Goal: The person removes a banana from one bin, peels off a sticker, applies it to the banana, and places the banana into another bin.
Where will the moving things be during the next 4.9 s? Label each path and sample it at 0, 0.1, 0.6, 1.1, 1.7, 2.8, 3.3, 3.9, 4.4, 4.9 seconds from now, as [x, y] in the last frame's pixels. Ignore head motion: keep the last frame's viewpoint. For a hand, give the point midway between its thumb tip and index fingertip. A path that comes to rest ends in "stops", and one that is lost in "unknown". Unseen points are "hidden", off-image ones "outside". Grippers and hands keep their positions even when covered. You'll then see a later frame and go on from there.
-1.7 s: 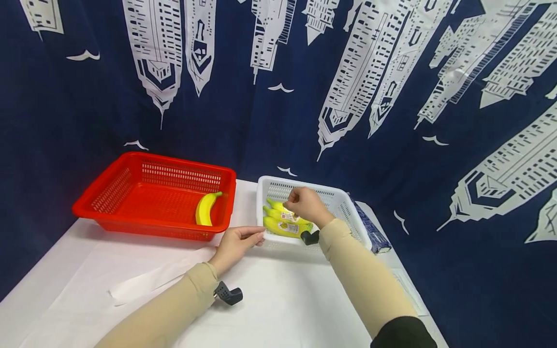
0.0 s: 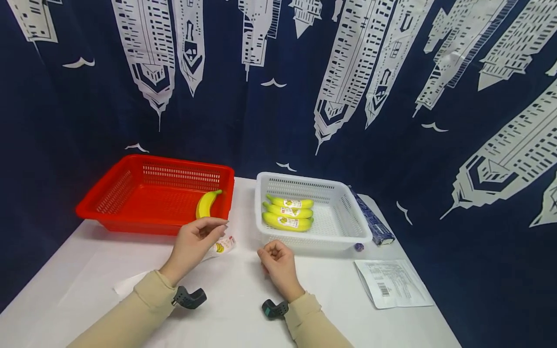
yellow banana: [205, 204] [205, 204] [205, 204] [205, 204] [205, 204] [207, 202] [198, 194] [230, 216] [240, 275] [238, 283]
left hand: [232, 227] [223, 222] [216, 192] [210, 177] [209, 193] [208, 209] [199, 201] [233, 217] [248, 276] [243, 269]
right hand: [266, 253] [266, 253] [266, 253] [246, 244] [231, 223] [229, 225] [229, 225] [239, 235] [271, 261] [261, 280]

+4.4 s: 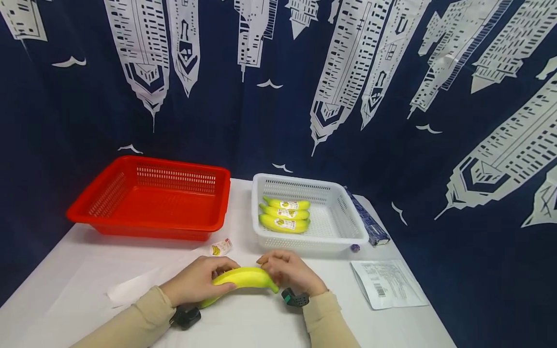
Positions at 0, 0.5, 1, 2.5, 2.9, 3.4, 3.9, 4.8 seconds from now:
yellow banana: [237, 278] [235, 287] [228, 286] stops
fruit label sticker: [220, 247] [220, 247] [214, 242] [230, 246] [225, 251] [227, 256] [229, 255] [233, 256]
white sticker backing strip: [161, 275] [161, 275] [147, 275] [184, 264] stops
left hand: [245, 279] [240, 272] [205, 252] [227, 261] [231, 263] stops
right hand: [268, 263] [258, 283] [257, 285] [234, 259] [230, 263] [238, 263] [235, 268] [238, 268]

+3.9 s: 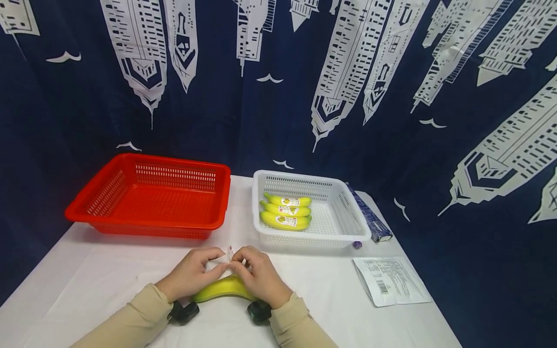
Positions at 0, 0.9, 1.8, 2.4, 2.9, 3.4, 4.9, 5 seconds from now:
fruit label sticker: [230, 253] [234, 254] [236, 254] [240, 253] [242, 255] [245, 253] [250, 250] [250, 250]
left hand: [234, 267] [235, 265] [234, 264] [232, 263] [231, 263] [230, 261] [223, 259] [222, 259]
right hand: [236, 266] [239, 266] [243, 264] [250, 258] [253, 256] [256, 254] [266, 250] [267, 250]

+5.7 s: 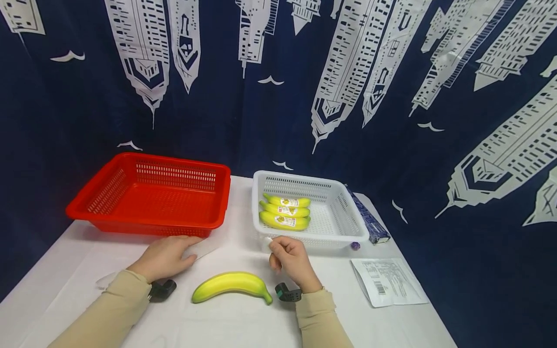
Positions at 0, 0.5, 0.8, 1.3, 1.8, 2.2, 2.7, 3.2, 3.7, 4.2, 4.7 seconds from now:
fruit label sticker: [266, 244] [247, 255] [233, 265] [232, 266] [233, 269] [232, 268] [233, 272] [232, 277] [231, 277] [231, 274] [231, 270]
left hand: [205, 249] [220, 246] [236, 260] [236, 262] [235, 266] [233, 269] [233, 274] [233, 280] [231, 280] [233, 278] [236, 271]
right hand: [274, 248] [255, 258] [244, 270] [244, 265] [241, 265] [246, 269] [244, 266] [244, 278] [244, 278] [240, 278] [242, 271]

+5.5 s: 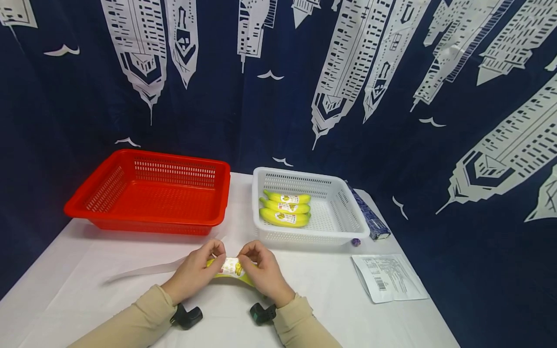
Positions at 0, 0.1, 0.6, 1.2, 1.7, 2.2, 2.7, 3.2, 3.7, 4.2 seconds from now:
yellow banana: [231, 269] [232, 269] [232, 264] [232, 258] [233, 258] [257, 253] [295, 203] [292, 222] stops
fruit label sticker: [231, 267] [232, 268] [234, 262] [234, 256] [235, 256] [261, 251] [296, 200] [287, 223] stops
left hand: [230, 256] [230, 254] [238, 256] [236, 253] [235, 255] [234, 238] [260, 222] stops
right hand: [246, 257] [247, 255] [237, 262] [248, 254] [246, 258] [274, 253] [308, 207] [300, 220] [300, 224] [296, 223]

